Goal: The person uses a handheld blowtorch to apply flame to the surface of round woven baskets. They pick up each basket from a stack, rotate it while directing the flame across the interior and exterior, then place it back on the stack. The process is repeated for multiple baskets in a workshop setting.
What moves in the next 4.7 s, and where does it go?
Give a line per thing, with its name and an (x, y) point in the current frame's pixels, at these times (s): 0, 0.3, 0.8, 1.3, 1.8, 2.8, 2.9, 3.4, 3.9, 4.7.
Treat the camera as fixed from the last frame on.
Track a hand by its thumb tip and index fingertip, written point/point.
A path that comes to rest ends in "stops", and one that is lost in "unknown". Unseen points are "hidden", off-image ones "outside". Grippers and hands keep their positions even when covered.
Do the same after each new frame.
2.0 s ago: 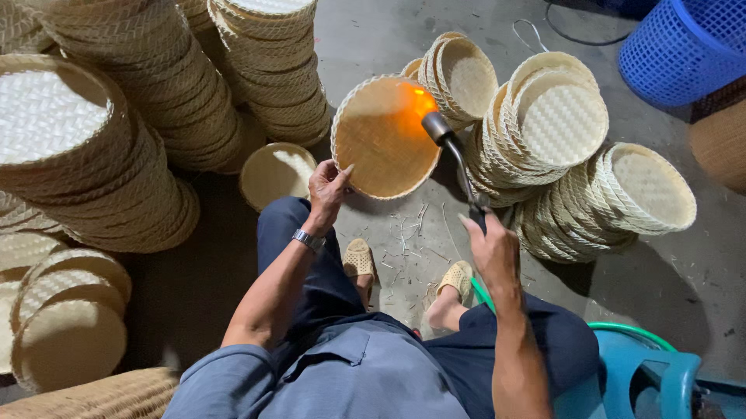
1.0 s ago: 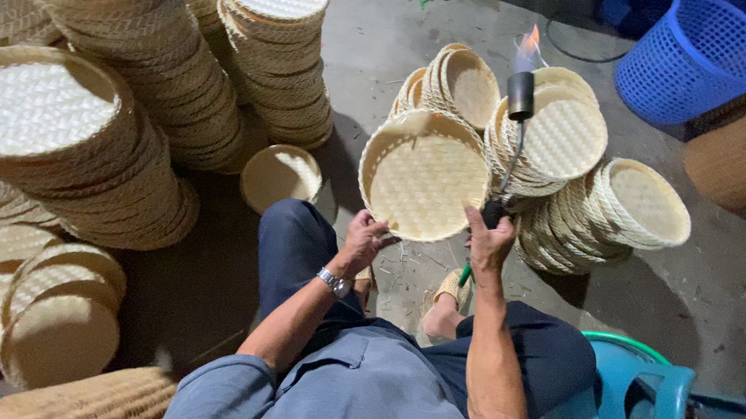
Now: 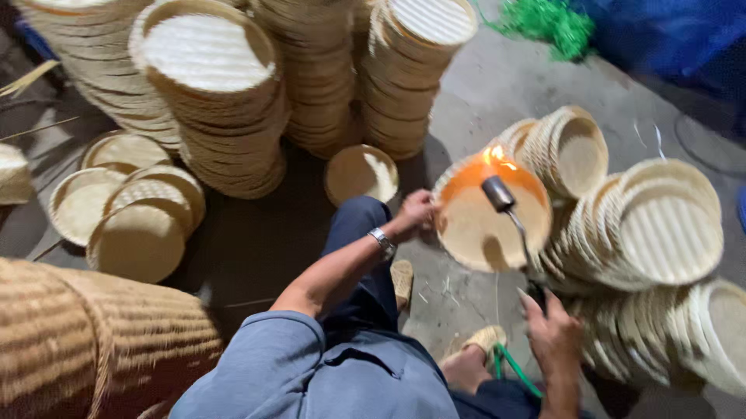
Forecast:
handheld gas blowtorch: (521, 236) (493, 242) (486, 248) (520, 241) (538, 242) (574, 248) (581, 260) (556, 264) (517, 237) (517, 230)
round woven basket: (492, 213) (461, 152) (450, 136) (459, 147) (464, 163) (460, 216) (458, 224) (456, 190) (471, 197) (473, 196)
left hand: (439, 204)/(440, 202) (416, 175)/(413, 171) (412, 172)/(407, 159) (416, 178)/(414, 165) (417, 176)/(420, 164) (447, 228)/(468, 201) (447, 240)/(466, 212) (447, 190)/(443, 186) (441, 174)/(447, 174) (435, 175)/(445, 179)
right hand: (526, 297)/(543, 288) (501, 304)/(520, 294) (502, 302)/(515, 294) (527, 288)/(539, 285) (544, 289)/(555, 295) (564, 304)/(561, 321) (568, 313)/(565, 332) (546, 313)/(543, 329) (521, 295)/(523, 300) (518, 281)/(518, 296)

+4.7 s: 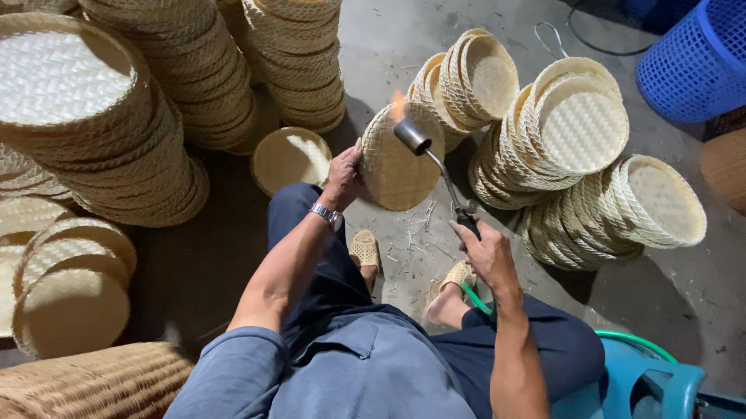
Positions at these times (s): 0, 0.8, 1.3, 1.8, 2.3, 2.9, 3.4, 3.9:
handheld gas blowtorch: (445, 177) (454, 172) (442, 179) (483, 177) (450, 207) (463, 204) (452, 199) (452, 192)
round woven basket: (401, 156) (400, 143) (387, 138) (389, 120) (390, 123) (389, 127) (400, 140) (389, 140)
left hand: (358, 147)/(369, 147) (354, 140)/(364, 139) (351, 143)/(357, 137) (331, 126)/(344, 117) (336, 131)/(342, 135) (348, 113)/(362, 108) (368, 119)/(380, 115) (363, 118)/(374, 114)
right hand: (459, 225)/(464, 239) (469, 226)/(476, 228) (461, 239)/(464, 247) (490, 229)/(495, 244) (467, 252)/(468, 262) (485, 248)/(490, 259) (487, 250)/(489, 257) (486, 247)/(477, 243)

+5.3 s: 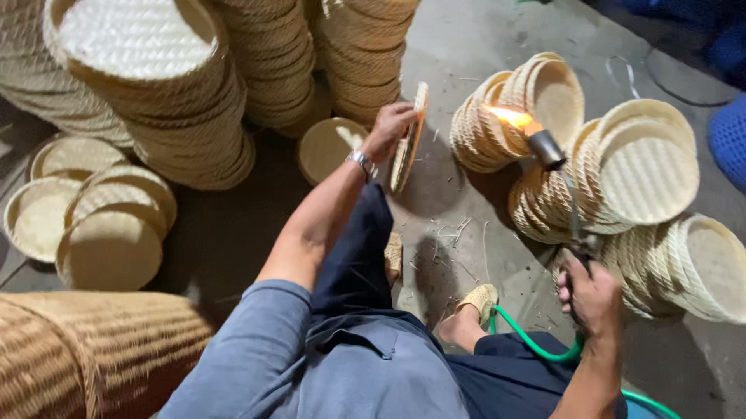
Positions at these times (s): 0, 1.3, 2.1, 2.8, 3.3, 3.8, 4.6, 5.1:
handheld gas blowtorch: (572, 204) (592, 183) (731, 190) (736, 198) (689, 193) (524, 189) (525, 186) (549, 181)
round woven basket: (409, 137) (331, 137) (350, 145) stops
round woven basket: (647, 173) (647, 173) (647, 173) (635, 174) (551, 99) (444, 82) (455, 87) (467, 101)
left hand: (417, 112)/(420, 114) (346, 182)/(349, 172) (519, 146)/(524, 131) (578, 167)/(569, 166) (488, 135)/(478, 128) (410, 135)/(397, 131) (408, 142)/(399, 130) (410, 145)/(404, 132)
right hand: (569, 258)/(562, 271) (574, 237)/(565, 249) (664, 230)/(644, 243) (669, 236)/(648, 249) (636, 242)/(635, 244) (523, 245)/(534, 249) (526, 240)/(538, 245) (543, 235)/(552, 242)

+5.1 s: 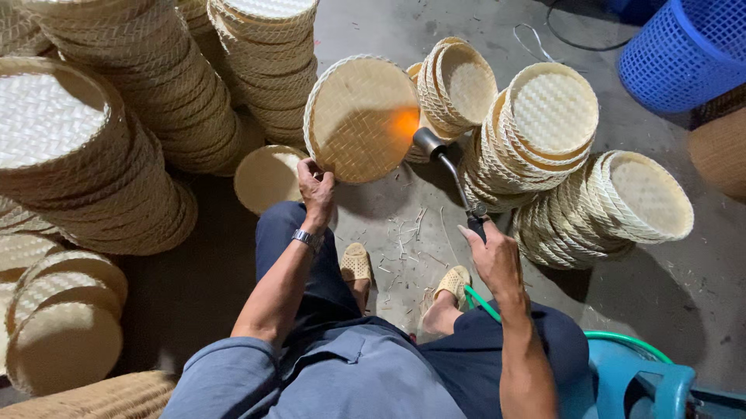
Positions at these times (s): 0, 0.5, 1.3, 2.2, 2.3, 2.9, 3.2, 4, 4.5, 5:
handheld gas blowtorch: (456, 177) (464, 177) (461, 169) (482, 167) (508, 168) (510, 164) (505, 165) (419, 207) (438, 210) (444, 198)
round woven basket: (362, 120) (371, 132) (384, 160) (406, 151) (411, 154) (428, 215) (417, 222) (389, 144) (365, 122) (366, 127)
left hand: (327, 171)/(318, 161) (328, 165)/(322, 153) (343, 161)/(341, 152) (364, 180)/(358, 175) (370, 190)/(365, 184) (371, 188)/(370, 174) (370, 191)/(376, 193) (352, 176)/(351, 172) (338, 170)/(335, 161) (335, 172)/(332, 164)
right hand: (464, 229)/(476, 233) (472, 229)/(486, 230) (468, 217)/(479, 218) (470, 224)/(475, 239) (475, 217)/(480, 230) (482, 227)/(490, 229) (484, 219)/(494, 231) (440, 255)/(451, 252) (447, 256)/(461, 258) (455, 245)/(470, 250)

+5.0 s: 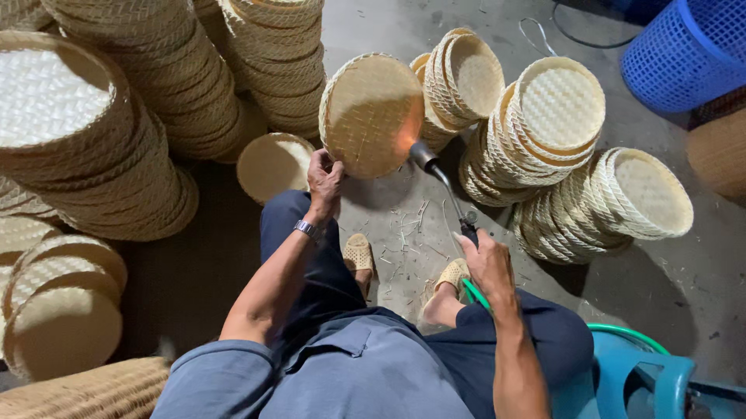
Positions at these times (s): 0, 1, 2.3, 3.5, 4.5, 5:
handheld gas blowtorch: (449, 190) (469, 181) (470, 194) (486, 172) (470, 175) (469, 167)
round woven basket: (372, 116) (388, 155) (379, 146) (385, 141) (367, 104) (384, 142)
left hand: (339, 161)/(336, 153) (344, 158)/(342, 151) (377, 142)/(368, 136) (331, 129)/(342, 125) (310, 117)/(320, 106) (336, 132)/(348, 128)
right hand: (459, 236)/(473, 241) (474, 224)/(487, 229) (480, 248)/(482, 259) (500, 226)/(505, 243) (485, 232)/(487, 246) (484, 222)/(487, 233)

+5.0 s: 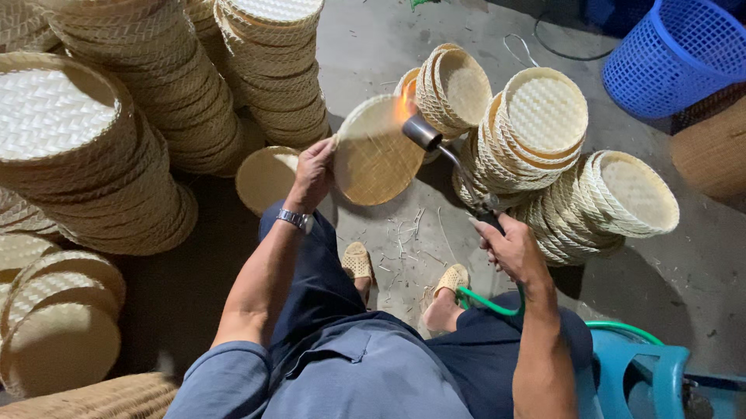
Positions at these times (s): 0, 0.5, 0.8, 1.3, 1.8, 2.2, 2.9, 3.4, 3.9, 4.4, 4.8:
handheld gas blowtorch: (460, 171) (424, 191) (421, 201) (435, 203) (464, 197) (485, 177) (439, 210) (441, 217) (444, 189) (505, 171) (503, 170)
round woven basket: (378, 150) (357, 162) (351, 152) (346, 147) (355, 132) (378, 156) (365, 173) (370, 177) (363, 161) (301, 152) (278, 167)
left hand: (331, 142)/(342, 138) (342, 148)/(348, 144) (325, 141)/(335, 135) (306, 138)/(316, 131) (301, 139)/(308, 127) (330, 135)/(339, 133) (356, 145)/(366, 147) (342, 141)/(365, 148) (355, 141)/(362, 139) (319, 179)/(323, 180) (300, 209)/(303, 208)
right hand: (477, 223)/(480, 235) (457, 241)/(457, 223) (459, 251)/(454, 242) (465, 252)/(473, 266) (489, 244)/(495, 263) (504, 222)/(507, 241) (470, 251)/(481, 267) (473, 254)/(483, 273) (465, 226)/(472, 243) (511, 224)/(508, 238) (506, 221)/(505, 240)

